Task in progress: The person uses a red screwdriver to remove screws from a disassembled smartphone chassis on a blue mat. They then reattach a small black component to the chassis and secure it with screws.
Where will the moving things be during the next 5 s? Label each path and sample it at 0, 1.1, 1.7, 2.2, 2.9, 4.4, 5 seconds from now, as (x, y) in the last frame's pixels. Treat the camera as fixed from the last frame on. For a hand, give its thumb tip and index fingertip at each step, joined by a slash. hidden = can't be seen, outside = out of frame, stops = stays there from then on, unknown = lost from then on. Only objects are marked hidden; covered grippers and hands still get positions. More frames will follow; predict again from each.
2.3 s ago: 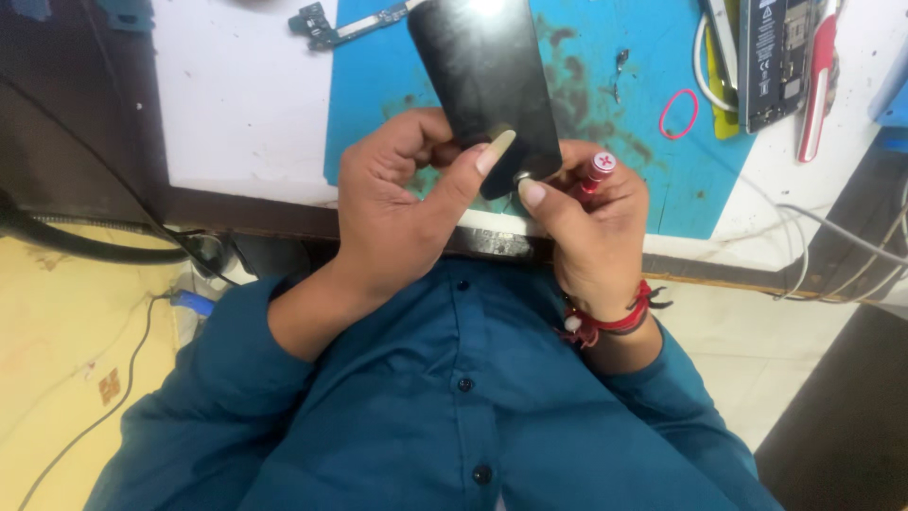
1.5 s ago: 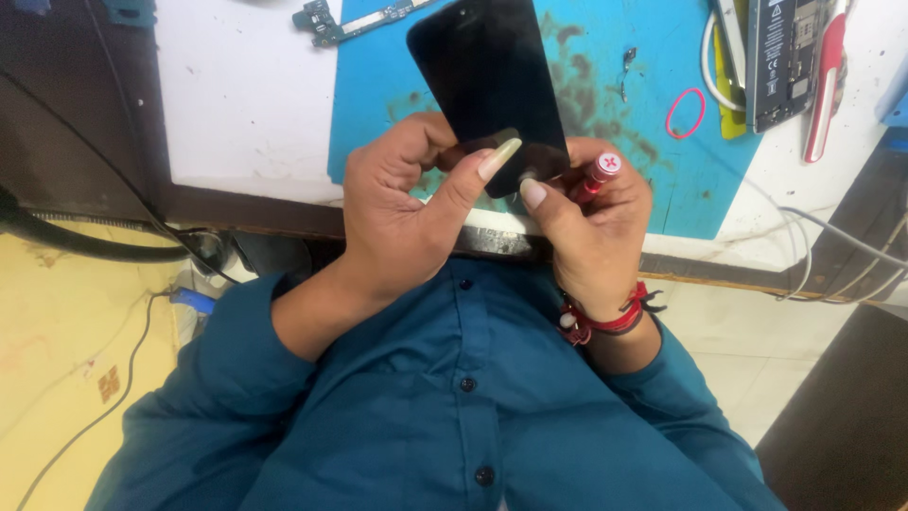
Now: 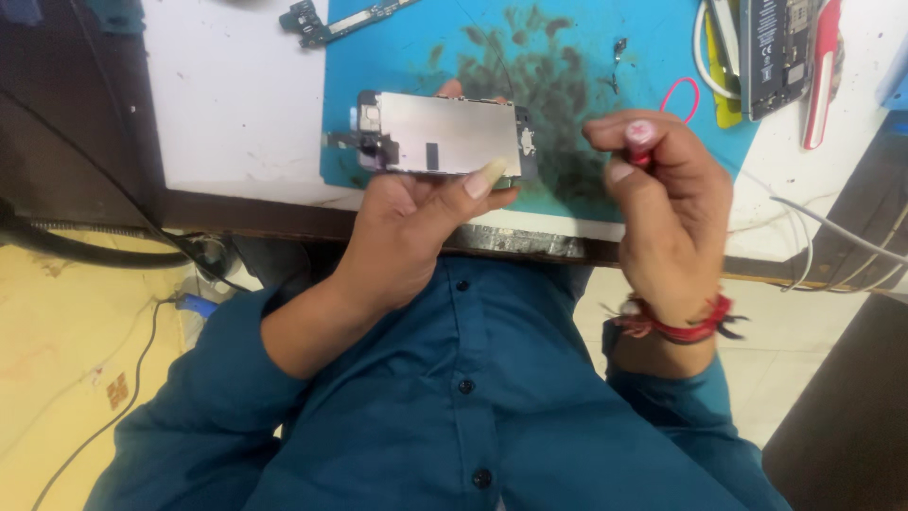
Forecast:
red precision screwdriver: (638, 148) (616, 120) (575, 103) (588, 89) (611, 132) (599, 122) (661, 115)
left hand: (479, 171)/(466, 91) (505, 168)/(502, 141) (502, 165)/(499, 142) (503, 164)/(501, 142) (493, 166)/(497, 149) (496, 162)/(507, 138) (487, 151)/(495, 132)
right hand: (620, 169)/(604, 141) (620, 132)/(702, 100) (583, 108)/(599, 70) (598, 101)/(649, 44) (632, 147)/(704, 110) (618, 133)/(685, 90) (691, 117)/(799, 75)

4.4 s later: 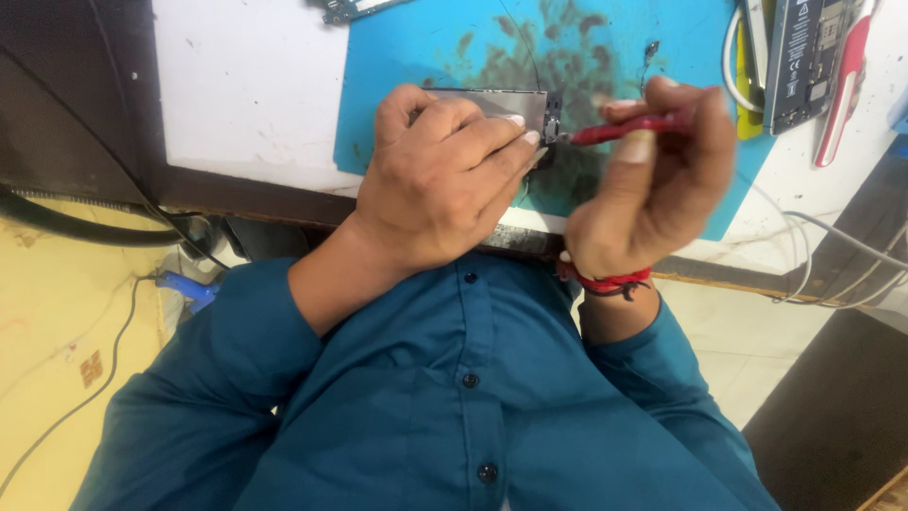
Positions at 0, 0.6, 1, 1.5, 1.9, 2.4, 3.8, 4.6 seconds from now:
red precision screwdriver: (630, 128) (688, 125) (592, 136) (573, 135) (597, 149) (604, 137) (639, 156) (637, 145)
left hand: (518, 161)/(534, 138) (511, 149)/(521, 130) (505, 145)/(515, 126) (503, 148)/(516, 127) (507, 157)/(517, 138) (516, 185)/(531, 161) (504, 156)/(507, 145) (503, 153)/(505, 128)
right hand: (646, 141)/(724, 104) (719, 129)/(831, 96) (544, 130)/(565, 102) (535, 142)/(555, 129) (569, 139)/(562, 131) (560, 138)/(560, 123) (653, 163)/(755, 135) (657, 148)/(750, 114)

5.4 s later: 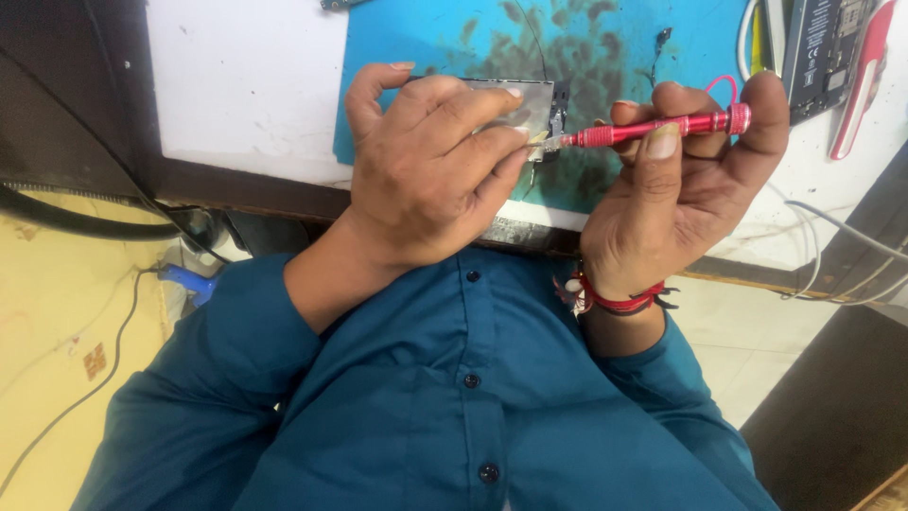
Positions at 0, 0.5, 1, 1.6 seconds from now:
red precision screwdriver: (645, 131) (640, 134) (685, 141) (661, 133)
left hand: (507, 151)/(509, 143) (504, 153)/(506, 144) (528, 183)/(528, 114) (538, 204)/(535, 140)
right hand: (668, 131)/(760, 95) (660, 138)/(756, 100) (691, 147)/(812, 139) (660, 145)/(776, 131)

